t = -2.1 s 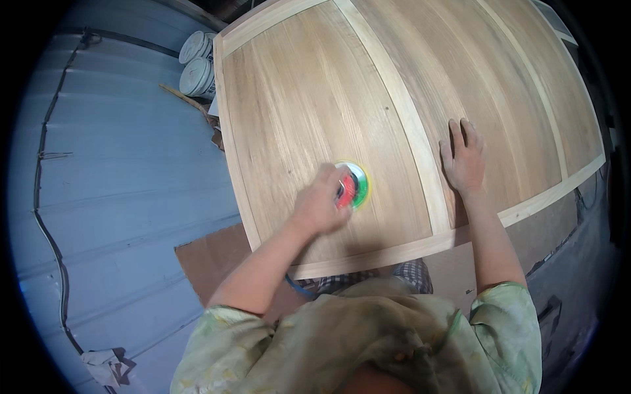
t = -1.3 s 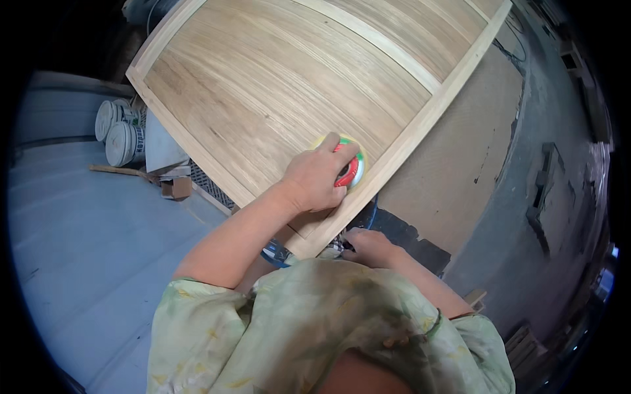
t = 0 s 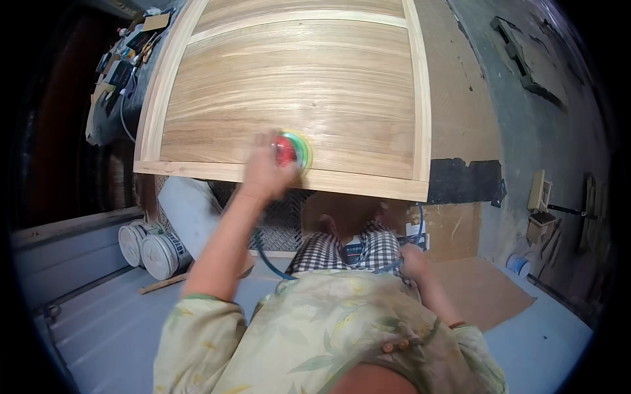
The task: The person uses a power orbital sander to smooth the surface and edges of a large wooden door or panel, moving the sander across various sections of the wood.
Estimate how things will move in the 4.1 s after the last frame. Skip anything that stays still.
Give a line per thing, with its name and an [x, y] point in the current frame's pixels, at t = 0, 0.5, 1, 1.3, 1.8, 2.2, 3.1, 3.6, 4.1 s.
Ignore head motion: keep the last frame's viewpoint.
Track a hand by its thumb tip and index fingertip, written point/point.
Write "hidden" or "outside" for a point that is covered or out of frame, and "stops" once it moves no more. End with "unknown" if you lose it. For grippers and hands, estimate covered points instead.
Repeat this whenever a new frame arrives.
red and green pneumatic orbital sander with yellow pad: [290, 153] [215, 157] [172, 152] [183, 154] [286, 144] [362, 174] [306, 193] [248, 190] [195, 180]
left hand: [292, 162]/[277, 132] [216, 163]/[200, 148] [171, 152]/[156, 140] [183, 161]/[172, 144] [279, 133]/[293, 125] [329, 145]/[344, 127] [328, 139]/[349, 130] [233, 163]/[254, 149] [187, 123]/[196, 104]
right hand: [401, 258]/[399, 255] [372, 235]/[371, 231] [343, 170]/[350, 146] [354, 171]/[359, 147] [256, 176]/[288, 133] [351, 186]/[374, 164] [285, 194]/[320, 202] [236, 199]/[251, 194] [187, 191]/[188, 182]

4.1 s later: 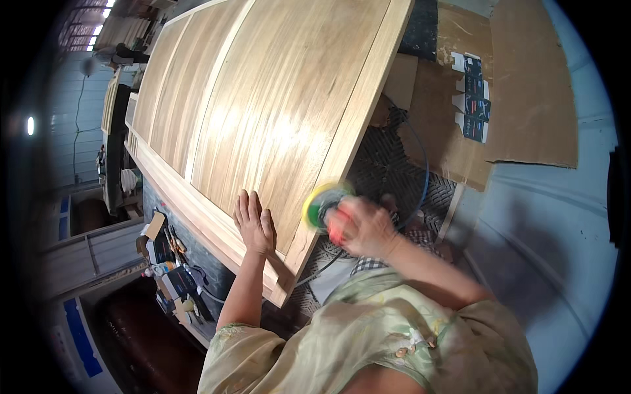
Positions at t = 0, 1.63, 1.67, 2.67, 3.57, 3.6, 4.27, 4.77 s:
red and green pneumatic orbital sander with yellow pad: [330, 212] [319, 222] [320, 209] [324, 168] [288, 247] [282, 252] [301, 279] [291, 295]
left hand: [266, 211]/[252, 194] [264, 215]/[258, 197] [264, 214]/[257, 196] [298, 271]/[276, 253] [297, 250]/[271, 249] [291, 252]/[266, 253] [301, 272]/[300, 292] [292, 290]/[296, 307]
right hand: [338, 235]/[328, 216] [328, 233]/[317, 201] [331, 220]/[321, 188] [309, 178]/[319, 150] [291, 149]/[274, 132] [290, 147]/[273, 131] [283, 147]/[263, 136] [263, 192]/[245, 189]

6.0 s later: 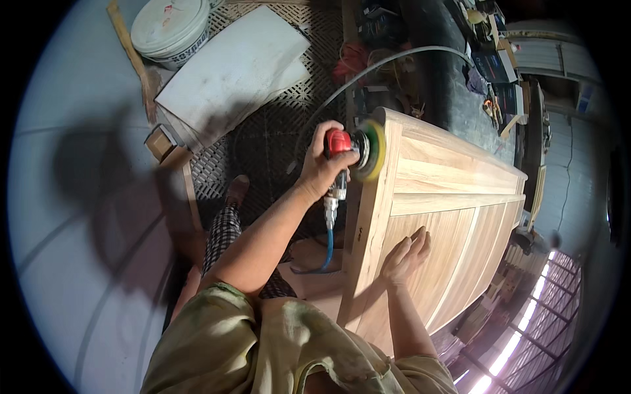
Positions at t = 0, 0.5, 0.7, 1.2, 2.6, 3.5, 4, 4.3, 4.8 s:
red and green pneumatic orbital sander with yellow pad: [354, 149] [367, 212] [382, 157] [400, 147] [389, 245] [360, 246] [363, 286] [383, 254] [377, 241]
left hand: [358, 152]/[345, 123] [363, 232]/[375, 204] [384, 184]/[406, 158] [393, 154]/[410, 133] [366, 211]/[384, 204] [352, 135]/[369, 162] [370, 124]/[384, 142] [418, 153]/[433, 152] [419, 149]/[431, 152]
right hand: [408, 239]/[424, 229] [404, 241]/[422, 230] [402, 238]/[419, 226] [396, 233]/[414, 224] [376, 258]/[410, 241] [345, 260]/[379, 251] [351, 290]/[377, 290] [374, 255]/[394, 264] [367, 238]/[383, 252]

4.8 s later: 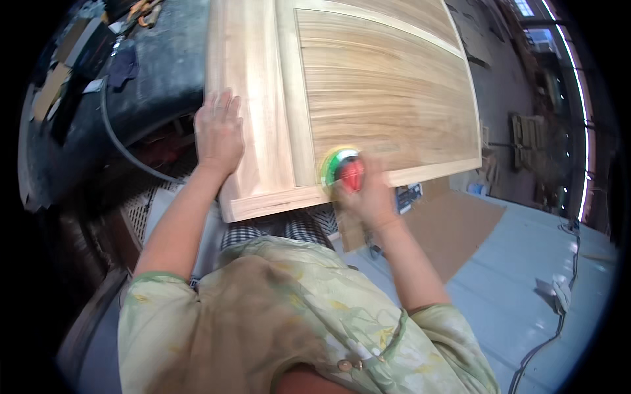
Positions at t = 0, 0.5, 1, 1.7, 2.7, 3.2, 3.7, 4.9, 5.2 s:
red and green pneumatic orbital sander with yellow pad: [344, 171] [353, 170] [324, 197] [340, 204] [416, 167] [412, 166] [412, 161] [473, 165] [468, 158]
left hand: [237, 120]/[236, 99] [232, 119]/[233, 97] [232, 118]/[231, 97] [232, 118]/[232, 97] [336, 109]/[333, 87] [333, 109]/[332, 86] [354, 103]/[346, 76] [350, 101]/[351, 77] [343, 104]/[345, 79]
right hand: [341, 188]/[356, 161] [350, 186]/[367, 161] [332, 212]/[340, 182] [342, 221]/[354, 186] [405, 167]/[428, 157] [405, 172]/[425, 159] [408, 172]/[423, 156] [468, 165]/[480, 161] [465, 162]/[476, 155]

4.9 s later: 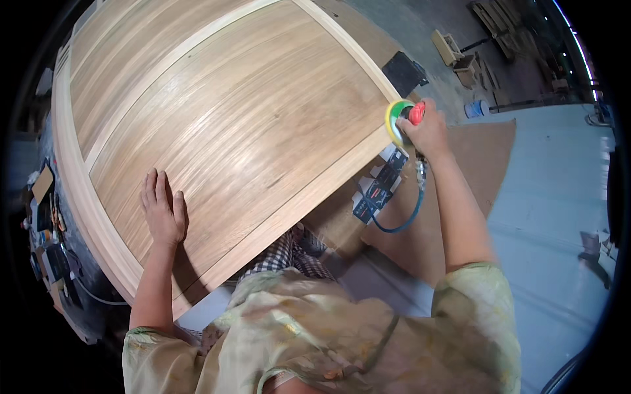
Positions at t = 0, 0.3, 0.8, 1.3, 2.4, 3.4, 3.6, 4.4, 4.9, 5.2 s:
red and green pneumatic orbital sander with yellow pad: [406, 120] [392, 115] [384, 116] [365, 81] [135, 248] [149, 264] [126, 244] [90, 132] [140, 245] [102, 174]
left hand: [175, 195]/[160, 174] [174, 201]/[158, 180] [176, 204]/[158, 187] [254, 224]/[226, 210] [154, 295]/[140, 295] [154, 289]/[143, 291] [154, 287]/[144, 288] [133, 259]/[126, 263] [132, 255]/[125, 257] [119, 241]/[104, 242]
right hand: [395, 126]/[414, 105] [388, 126]/[402, 101] [384, 126]/[391, 95] [361, 92]/[357, 60] [143, 254]/[124, 244] [155, 272]/[138, 258] [139, 256]/[122, 240] [92, 142]/[84, 132] [145, 245]/[125, 233] [104, 176]/[92, 163]

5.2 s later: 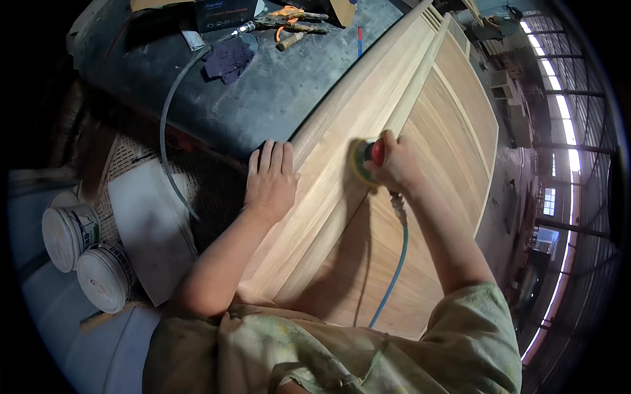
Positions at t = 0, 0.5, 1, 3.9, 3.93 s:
red and green pneumatic orbital sander with yellow pad: [372, 158] [359, 196] [394, 129] [296, 274] [297, 274]
left hand: [293, 177]/[284, 146] [298, 168]/[291, 138] [291, 179]/[286, 147] [267, 195]/[264, 164] [267, 196]/[265, 165]
right hand: [371, 163]/[383, 142] [355, 199]/[357, 169] [390, 132]/[401, 119] [302, 279]/[308, 253] [299, 289]/[301, 266]

